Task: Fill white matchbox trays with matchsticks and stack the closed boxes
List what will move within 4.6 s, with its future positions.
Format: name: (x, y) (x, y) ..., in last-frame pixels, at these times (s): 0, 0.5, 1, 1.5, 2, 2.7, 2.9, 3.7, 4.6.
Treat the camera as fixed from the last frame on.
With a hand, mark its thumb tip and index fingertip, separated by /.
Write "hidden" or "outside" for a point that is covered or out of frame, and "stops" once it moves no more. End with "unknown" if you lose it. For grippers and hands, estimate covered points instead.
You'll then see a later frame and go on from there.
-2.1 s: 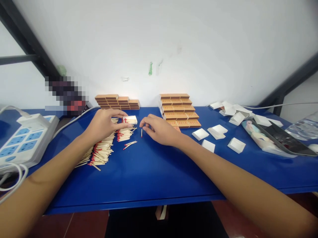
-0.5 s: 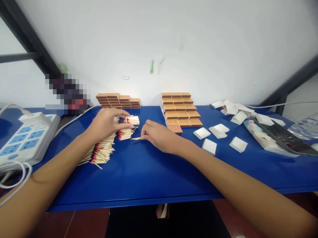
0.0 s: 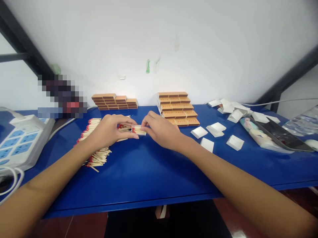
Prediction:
white matchbox tray: (139, 130) (139, 130) (140, 132) (139, 133) (139, 130) (135, 125) (128, 118) (127, 118) (130, 122)
small bunch of matchsticks: hidden hidden hidden hidden hidden hidden (122, 139) (126, 143) (136, 129)
left hand: (140, 137)/(137, 126) (141, 138)/(137, 126) (142, 139)/(139, 129) (143, 141)/(140, 131) (140, 139)/(138, 126) (136, 132)/(133, 122) (130, 122)/(124, 116) (129, 122)/(124, 117) (133, 129)/(127, 121)
right hand: (143, 127)/(144, 129) (143, 127)/(144, 129) (141, 129)/(142, 131) (141, 130)/(141, 132) (142, 127)/(144, 126) (142, 120)/(143, 122) (133, 134)/(132, 135) (129, 140)/(131, 142) (141, 127)/(142, 130)

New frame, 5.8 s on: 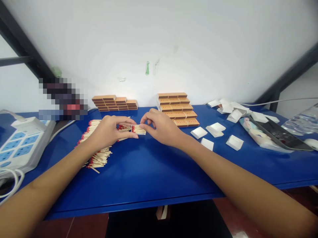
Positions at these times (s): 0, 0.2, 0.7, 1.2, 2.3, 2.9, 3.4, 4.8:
white matchbox tray: (139, 130) (138, 130) (144, 137) (154, 135) (151, 137) (159, 128) (164, 118) (165, 125)
orange matchbox sleeve: (132, 102) (132, 102) (132, 102) (132, 102) (133, 101) (135, 104) (149, 120) (152, 126)
left hand: (139, 137)/(136, 126) (139, 137)/(136, 126) (145, 145)/(141, 134) (156, 142)/(151, 132) (135, 105)/(130, 105) (140, 108)/(134, 104) (154, 129)/(148, 118) (154, 132)/(150, 123)
right hand: (142, 126)/(142, 126) (140, 127)/(142, 127) (161, 117)/(171, 121) (229, 92)/(226, 95) (155, 143)/(156, 137) (162, 134)/(165, 131) (166, 124)/(167, 119) (169, 133)/(164, 123)

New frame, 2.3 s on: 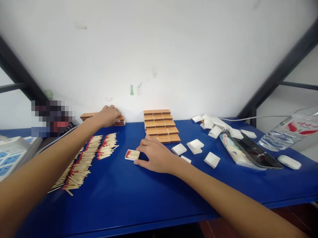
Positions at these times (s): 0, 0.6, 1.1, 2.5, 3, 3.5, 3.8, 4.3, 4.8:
white matchbox tray: (132, 155) (139, 147) (144, 137) (143, 145) (144, 143) hidden hidden hidden hidden
orange matchbox sleeve: (120, 118) (122, 121) (130, 139) (133, 145) (134, 144) (136, 138) (137, 140) (161, 136) (165, 146)
left hand: (122, 121)/(118, 122) (126, 125)/(122, 121) (133, 148)/(131, 137) (133, 152)/(131, 142) (134, 151)/(132, 141) (136, 144)/(131, 135) (138, 146)/(133, 136) (138, 149)/(136, 143) (140, 155)/(139, 153)
right hand: (134, 162)/(137, 155) (142, 153)/(145, 150) (146, 143)/(147, 138) (145, 153)/(143, 142) (146, 145)/(144, 136) (139, 144)/(138, 132) (139, 148)/(140, 131) (163, 141)/(164, 133) (169, 151)/(170, 142)

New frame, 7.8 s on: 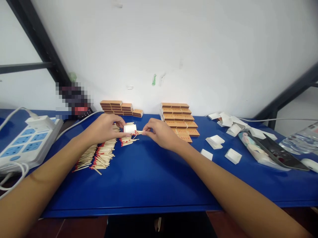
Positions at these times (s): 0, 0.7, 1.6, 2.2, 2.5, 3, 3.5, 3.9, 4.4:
white matchbox tray: (130, 128) (133, 133) (137, 135) (138, 134) (138, 135) (138, 135) (136, 133) (137, 134) (137, 136)
left hand: (129, 134)/(123, 129) (134, 139)/(125, 134) (137, 141)/(129, 135) (138, 140)/(129, 135) (138, 141)/(131, 135) (139, 141)/(130, 135) (136, 138)/(128, 134) (138, 140)/(130, 134) (138, 141)/(131, 135)
right hand: (143, 132)/(144, 134) (144, 128)/(145, 129) (142, 131)/(144, 132) (141, 131)/(143, 133) (143, 129)/(143, 130) (139, 124)/(140, 126) (135, 139)/(142, 136) (141, 133)/(142, 135) (142, 136)/(144, 138)

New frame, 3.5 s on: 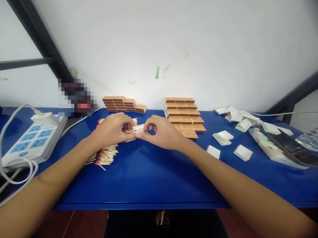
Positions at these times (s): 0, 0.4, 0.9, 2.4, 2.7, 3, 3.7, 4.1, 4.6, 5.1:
white matchbox tray: (139, 130) (140, 131) (140, 132) (140, 131) (140, 131) (140, 132) (140, 127) (135, 122) (138, 128) (131, 119)
red-tipped matchstick: (146, 133) (146, 133) (146, 133) (146, 133) (146, 133) (146, 133) (146, 133) (143, 134) (146, 124) hidden
left hand: (139, 135)/(131, 131) (141, 137)/(132, 130) (141, 138)/(134, 131) (141, 137)/(132, 130) (141, 137)/(133, 130) (141, 139)/(135, 130) (140, 133)/(132, 126) (136, 128)/(128, 124) (138, 134)/(130, 128) (132, 124)/(124, 119)
right hand: (138, 135)/(145, 132) (144, 129)/(145, 131) (146, 132)/(147, 135) (145, 129)/(144, 132) (144, 130)/(142, 132) (143, 132)/(143, 134) (147, 124)/(147, 128) (147, 134)/(147, 135) (150, 123)/(150, 126) (140, 131)/(141, 129)

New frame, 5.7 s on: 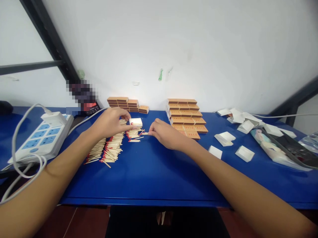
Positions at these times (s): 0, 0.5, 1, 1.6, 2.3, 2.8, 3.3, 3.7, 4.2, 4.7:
white matchbox tray: (136, 122) (144, 130) (141, 126) (136, 121) (145, 131) (144, 129) (143, 128) (137, 122) (145, 130) (135, 119)
red-tipped matchstick: (134, 141) (134, 141) (134, 141) (137, 141) (144, 130) hidden hidden hidden hidden hidden
small bunch of matchsticks: hidden hidden hidden hidden (143, 140) (143, 140) (143, 140) (140, 141) (145, 128) hidden
left hand: (137, 127)/(129, 122) (144, 135)/(138, 129) (142, 132)/(135, 125) (137, 126)/(130, 121) (145, 137)/(137, 131) (144, 135)/(138, 128) (143, 134)/(136, 126) (138, 125)/(130, 122) (145, 136)/(137, 129) (135, 123)/(129, 118)
right hand: (150, 131)/(151, 135) (150, 128)/(149, 131) (146, 124)/(146, 127) (141, 139)/(144, 142) (145, 128)/(147, 131) (149, 127)/(150, 129) (148, 125)/(149, 128) (145, 139)/(146, 142) (149, 126)/(150, 128) (140, 133)/(139, 132)

